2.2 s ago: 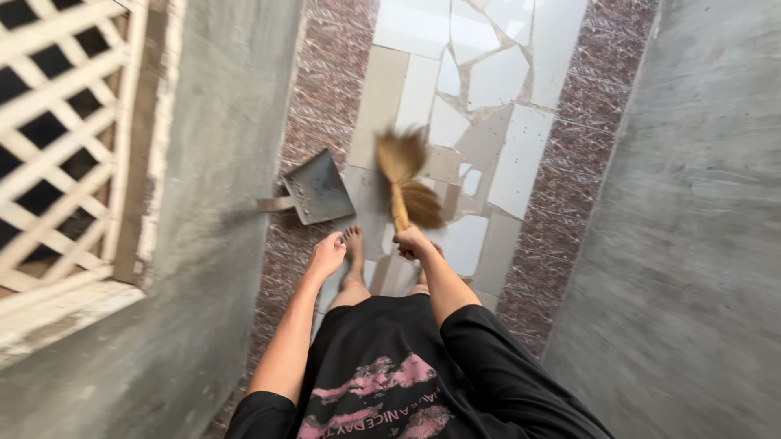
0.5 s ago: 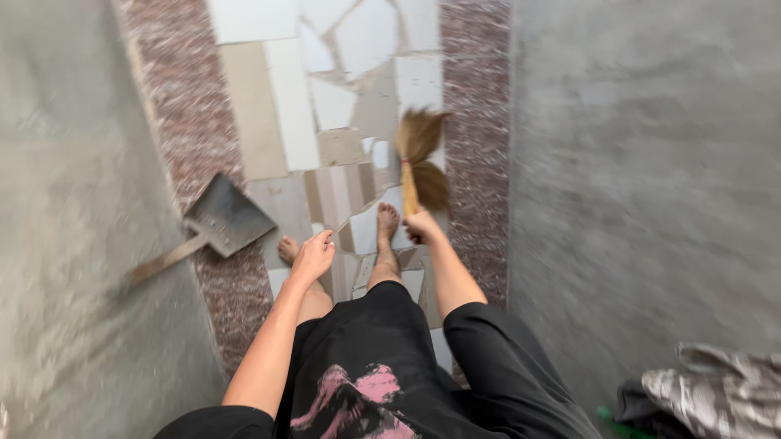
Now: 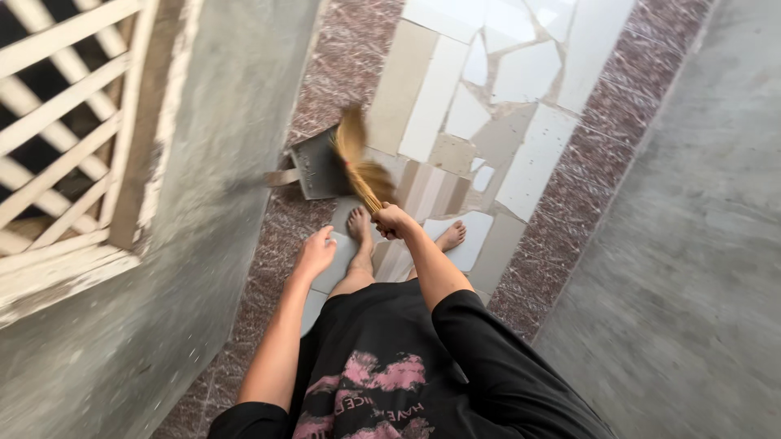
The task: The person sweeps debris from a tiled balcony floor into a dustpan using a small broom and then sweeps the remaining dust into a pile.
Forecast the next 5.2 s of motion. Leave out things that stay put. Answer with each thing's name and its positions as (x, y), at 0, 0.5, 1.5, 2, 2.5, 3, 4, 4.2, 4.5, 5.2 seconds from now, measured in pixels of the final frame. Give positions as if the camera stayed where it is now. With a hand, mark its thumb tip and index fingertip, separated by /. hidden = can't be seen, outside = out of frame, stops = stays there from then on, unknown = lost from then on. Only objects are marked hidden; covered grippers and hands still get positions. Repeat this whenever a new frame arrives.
small straw broom: (354, 167) (393, 173) (571, 195) (350, 148) (408, 152) (623, 183) (346, 146) (344, 148) (441, 123) (558, 140)
left hand: (333, 240)/(330, 226) (377, 208)/(377, 195) (431, 219)/(430, 205) (344, 208)/(341, 197) (393, 184)/(391, 174) (488, 180)/(486, 169) (361, 182)/(360, 181) (371, 175)/(379, 197) (470, 195)/(467, 206) (528, 180)/(521, 183)
right hand: (373, 220)/(376, 214) (461, 248)/(459, 232) (530, 237)/(536, 230) (366, 198)/(367, 191) (474, 231)/(472, 212) (589, 251)/(606, 238) (382, 186)/(380, 177) (385, 191)/(385, 184) (459, 209)/(469, 199) (614, 278)/(619, 268)

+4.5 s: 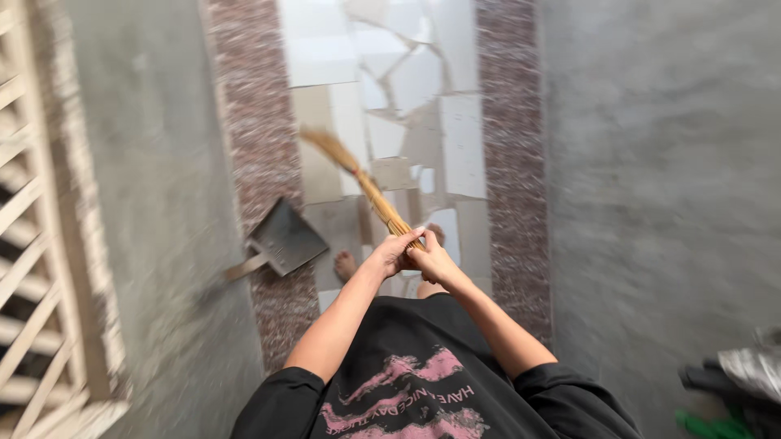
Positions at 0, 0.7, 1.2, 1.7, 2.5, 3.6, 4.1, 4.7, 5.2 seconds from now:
small straw broom: (362, 179) (477, 141) (320, 203) (329, 214) (491, 123) (396, 153) (390, 149) (359, 189) (476, 208)
left hand: (418, 229)/(422, 239) (468, 187)/(464, 191) (339, 242)/(342, 246) (376, 227)/(377, 229) (491, 169)/(488, 173) (438, 195)/(428, 198) (409, 177)/(406, 181) (407, 229)/(397, 231) (454, 262)/(450, 250)
right hand: (411, 251)/(419, 234) (577, 249)/(578, 237) (440, 234)/(434, 215) (411, 241)/(403, 224) (545, 246)/(546, 230) (499, 187)/(495, 171) (514, 211)/(511, 193) (480, 252)/(478, 235) (521, 316)/(524, 298)

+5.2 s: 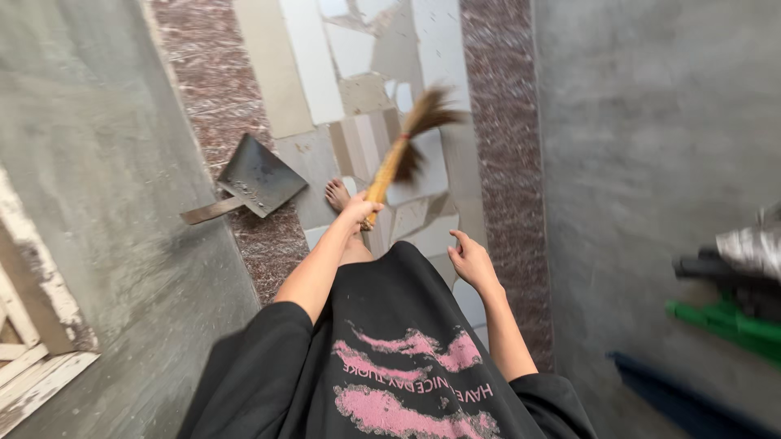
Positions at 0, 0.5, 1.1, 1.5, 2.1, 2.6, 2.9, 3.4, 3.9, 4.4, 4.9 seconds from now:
small straw broom: (402, 144) (421, 152) (413, 189) (328, 256) (326, 262) (311, 305) (324, 286) (354, 232) (396, 231) (531, 175) (441, 206)
left hand: (384, 205)/(382, 194) (425, 225)/(413, 212) (429, 248)/(421, 245) (335, 334)/(334, 326) (364, 276)/(366, 278) (367, 333)/(360, 335) (365, 284)/(365, 287) (380, 296)/(384, 291) (414, 238)/(414, 243) (463, 249)/(462, 221) (422, 225)/(404, 219)
right hand: (450, 250)/(453, 232) (500, 303)/(504, 289) (519, 294)/(520, 281) (487, 246)/(483, 230) (486, 288)/(481, 272) (495, 280)/(491, 263) (499, 265)/(492, 250) (495, 214)/(487, 202) (548, 228)/(545, 215) (537, 261)/(536, 251) (461, 288)/(468, 276)

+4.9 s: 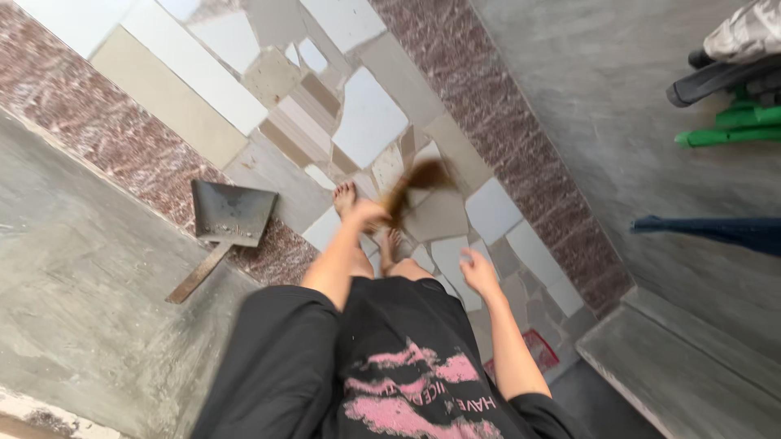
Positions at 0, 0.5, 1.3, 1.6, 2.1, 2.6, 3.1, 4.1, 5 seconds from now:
small straw broom: (404, 188) (334, 120) (297, 84) (385, 50) (365, 68) (277, 80) outside (177, 22) (213, 103)
left hand: (395, 217)/(378, 219) (337, 189)/(330, 178) (334, 132)/(325, 128) (394, 124)/(385, 119) (390, 110)/(386, 113) (347, 110)/(334, 113) (317, 60)/(309, 62) (311, 117)/(304, 127) (277, 148)/(275, 151)
right hand: (458, 258)/(460, 243) (440, 191)/(441, 174) (487, 160)/(485, 145) (503, 124)/(499, 110) (528, 132)/(523, 118) (394, 84)/(389, 86) outside (267, 8)/(251, 5) (252, 47)/(233, 44)

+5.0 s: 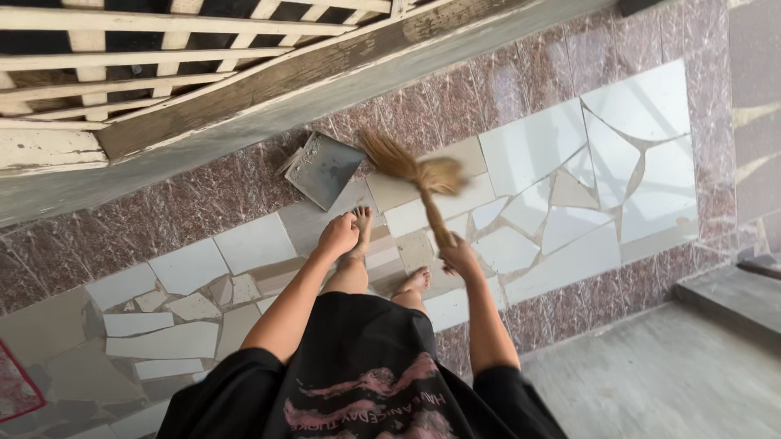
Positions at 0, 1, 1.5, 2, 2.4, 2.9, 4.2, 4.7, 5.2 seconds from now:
small straw broom: (421, 184) (442, 231) (368, 181) (371, 187) (351, 194) (346, 205) (537, 253) (565, 237) (576, 164)
metal dustpan with handle: (321, 169) (321, 169) (321, 169) (327, 123) (319, 130) (320, 132) (475, 141) (511, 123) (508, 127)
left hand: (354, 225)/(354, 217) (295, 227)/(298, 219) (255, 162)/(249, 153) (292, 130)/(281, 105) (285, 128)/(279, 117) (295, 116)/(287, 112) (489, 106)/(477, 103) (528, 105)/(518, 102) (531, 102)/(525, 93)
right hand: (443, 253)/(456, 230) (426, 323)/(439, 309) (326, 239)/(330, 238) (318, 291)/(346, 289) (289, 247)/(316, 244) (279, 305)/(307, 299) (480, 284)/(484, 286) (526, 238)/(530, 245) (545, 229)/(539, 231)

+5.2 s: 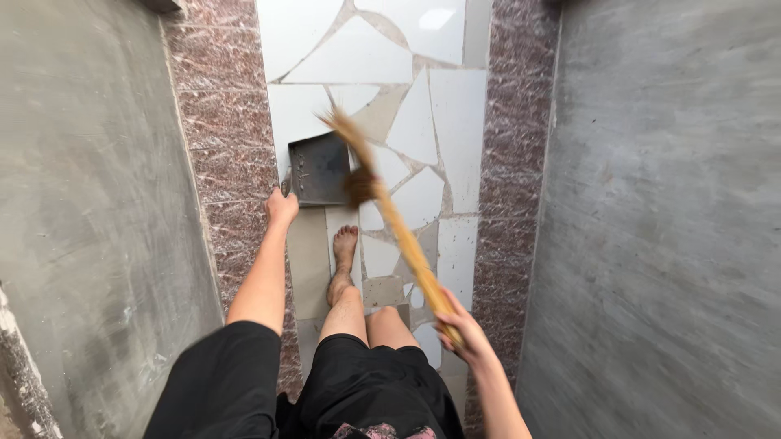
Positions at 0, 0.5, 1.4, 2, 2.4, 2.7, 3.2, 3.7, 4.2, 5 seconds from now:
small straw broom: (381, 198) (465, 204) (525, 234) (426, 193) (566, 248) (446, 237) (419, 212) (531, 227) (359, 226) (374, 232)
left hand: (291, 192)/(278, 188) (331, 234)/(315, 213) (349, 239)/(343, 223) (355, 247)/(351, 232) (355, 255)/(355, 244) (350, 258)/(346, 246) (367, 265)/(359, 253) (331, 262)/(326, 250) (335, 255)/(324, 236) (307, 259)/(279, 244)
right hand: (439, 315)/(442, 287) (437, 254)/(441, 255) (470, 292)/(487, 279) (453, 294)/(458, 266) (506, 293)/(516, 282) (429, 267)/(441, 266) (496, 285)/(485, 259) (480, 250)/(486, 254) (422, 286)/(430, 257) (402, 276)/(409, 269)

